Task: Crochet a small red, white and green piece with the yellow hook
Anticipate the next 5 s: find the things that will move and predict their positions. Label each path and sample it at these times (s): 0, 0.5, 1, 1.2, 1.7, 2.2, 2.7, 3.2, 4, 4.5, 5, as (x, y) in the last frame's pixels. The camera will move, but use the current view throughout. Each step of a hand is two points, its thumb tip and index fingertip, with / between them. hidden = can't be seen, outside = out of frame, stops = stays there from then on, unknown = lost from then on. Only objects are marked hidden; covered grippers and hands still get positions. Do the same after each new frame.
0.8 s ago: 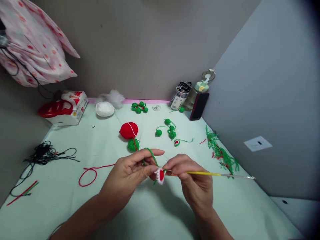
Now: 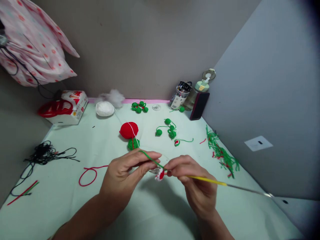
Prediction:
yellow crochet hook: (209, 181) (201, 210) (210, 186) (205, 160) (188, 201) (198, 165) (201, 157) (205, 195) (197, 168) (200, 159) (195, 160)
small red, white and green crochet piece: (160, 174) (163, 169) (159, 170) (160, 170) (161, 176) (162, 169) (162, 171) (162, 167) (164, 171) (155, 165) (163, 170)
left hand: (155, 162)/(160, 158) (165, 165)/(162, 156) (163, 163)/(163, 148) (161, 164)/(161, 148) (167, 163)/(166, 150) (168, 166)/(165, 150) (163, 164)/(165, 153) (163, 164)/(162, 149) (166, 166)/(164, 149) (163, 160)/(164, 151) (165, 164)/(163, 150)
right hand: (179, 177)/(170, 176) (170, 177)/(161, 174) (179, 173)/(172, 169) (187, 162)/(179, 164) (169, 171)/(162, 167) (176, 163)/(171, 163) (185, 159)/(178, 163) (172, 175)/(163, 173) (176, 163)/(170, 163) (180, 160)/(174, 159) (177, 160)/(171, 161)

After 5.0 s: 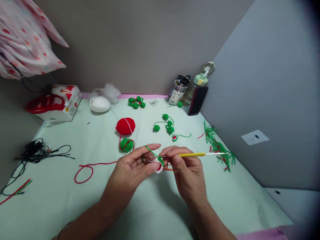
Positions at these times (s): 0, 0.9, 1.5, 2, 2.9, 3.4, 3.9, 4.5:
yellow crochet hook: (191, 155) (189, 151) (201, 175) (199, 158) (185, 159) (186, 163) (182, 158) (177, 165)
small red, white and green crochet piece: (159, 165) (160, 164) (157, 165) (157, 164) (158, 164) (157, 165) (158, 182) (149, 167)
left hand: (161, 160)/(159, 145) (162, 160)/(158, 143) (158, 158)/(156, 145) (159, 158)/(159, 144) (161, 159)/(159, 146) (161, 160)/(157, 142) (169, 184)/(167, 168) (156, 160)/(153, 148)
right hand: (174, 155)/(168, 156) (175, 151)/(168, 154) (175, 167)/(163, 166) (177, 158)/(170, 159) (168, 156)/(162, 157) (167, 160)/(161, 158) (173, 160)/(164, 158) (158, 162)/(153, 157)

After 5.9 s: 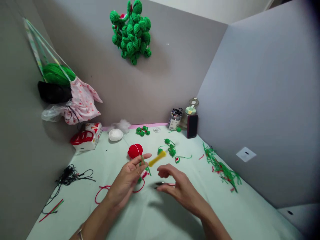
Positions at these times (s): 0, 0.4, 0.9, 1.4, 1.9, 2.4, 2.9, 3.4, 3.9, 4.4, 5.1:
yellow crochet hook: (157, 159) (136, 142) (139, 143) (140, 145) (148, 149) (146, 148) (129, 146) (129, 149) (127, 151) (132, 152) (157, 155)
small red, white and green crochet piece: (145, 173) (133, 161) (135, 163) (135, 163) (142, 167) (140, 166) (130, 165) (132, 166) (133, 168) (135, 168) (141, 167)
orange thread snips: (164, 185) (160, 177) (160, 180) (159, 162) (154, 171) (156, 169) (145, 182) (142, 176) (142, 177) (144, 175) (149, 213)
left hand: (150, 165)/(151, 156) (137, 157)/(136, 148) (140, 159)/(140, 151) (138, 158)/(138, 151) (145, 161)/(145, 157) (145, 160)/(145, 156) (136, 157)/(136, 155) (136, 158)/(135, 156) (135, 160)/(133, 157) (138, 159)/(136, 159) (144, 160)/(143, 159)
right hand: (159, 187)/(157, 173) (164, 178)/(162, 185) (139, 181)/(145, 175) (151, 162)/(149, 167) (144, 169)/(146, 170) (150, 167)/(148, 175) (145, 166)/(137, 190) (145, 170)/(140, 190) (146, 170)/(143, 191) (147, 170)/(143, 188) (151, 186)/(150, 175)

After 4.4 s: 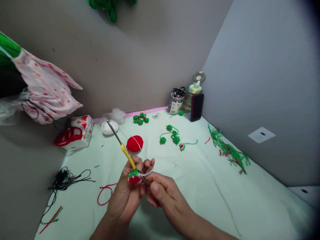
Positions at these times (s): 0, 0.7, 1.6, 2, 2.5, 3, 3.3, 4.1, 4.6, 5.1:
yellow crochet hook: (128, 155) (161, 155) (191, 183) (185, 177) (185, 178) (185, 171) (187, 168) (187, 162) (193, 164) (196, 176)
small red, white and green crochet piece: (134, 177) (142, 172) (161, 172) (158, 169) (159, 172) (160, 173) (163, 172) (164, 173) (161, 176) (160, 174)
orange thread snips: (147, 183) (159, 221) stops
left hand: (137, 165)/(135, 162) (145, 163)/(144, 161) (162, 171)/(155, 157) (158, 168)/(157, 158) (161, 170)/(156, 152) (160, 168)/(160, 155) (163, 170)/(157, 153) (161, 168)/(157, 154) (160, 169)/(158, 154) (158, 167)/(157, 154)
right hand: (150, 180)/(148, 198) (157, 192)/(154, 176) (164, 174)/(166, 178) (163, 170)/(163, 173) (161, 171)/(162, 173) (163, 169)/(164, 167) (168, 168)/(166, 164) (172, 163)/(169, 162) (177, 165)/(170, 168) (174, 169)/(167, 170)

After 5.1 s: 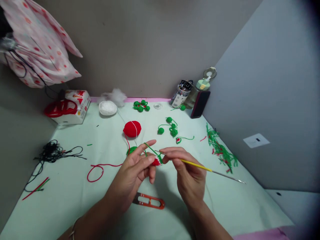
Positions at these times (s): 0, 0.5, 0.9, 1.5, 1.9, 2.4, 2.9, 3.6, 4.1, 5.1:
yellow crochet hook: (197, 165) (200, 161) (180, 203) (190, 182) (194, 162) (197, 157) (197, 170) (194, 190) (190, 169) (194, 155)
small red, white and green crochet piece: (157, 160) (156, 162) (159, 163) (158, 163) (158, 162) (159, 162) (162, 164) (157, 158) (160, 166) (162, 161)
left hand: (157, 153)/(155, 141) (158, 153)/(154, 139) (162, 159)/(159, 143) (159, 156)/(161, 145) (162, 158)/(157, 139) (161, 156)/(158, 141) (162, 159)/(159, 142) (157, 156)/(149, 136) (163, 164)/(150, 136) (162, 158)/(160, 142)
right hand: (174, 156)/(167, 156) (179, 159)/(169, 160) (163, 169)/(157, 165) (170, 163)/(161, 159) (170, 157)/(165, 157) (179, 155)/(171, 157) (172, 163)/(165, 162) (168, 167)/(161, 163) (166, 164)/(159, 160) (176, 153)/(170, 154)

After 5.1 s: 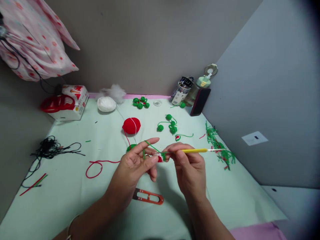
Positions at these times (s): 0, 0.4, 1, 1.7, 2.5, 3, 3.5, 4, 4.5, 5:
yellow crochet hook: (194, 151) (201, 159) (192, 158) (193, 151) (179, 187) (173, 185) (193, 150) (190, 187) (191, 157) (199, 153)
small red, white and green crochet piece: (162, 157) (158, 157) (160, 159) (161, 158) hidden hidden (160, 157) (155, 157) (157, 158) (154, 154)
right hand: (177, 150)/(171, 150) (178, 156)/(170, 156) (172, 153)/(166, 154) (174, 150)/(169, 150) (166, 162)/(158, 157) (165, 160)/(156, 156) (175, 149)/(168, 150) (167, 167)/(158, 161) (172, 153)/(165, 154) (177, 151)/(170, 151)

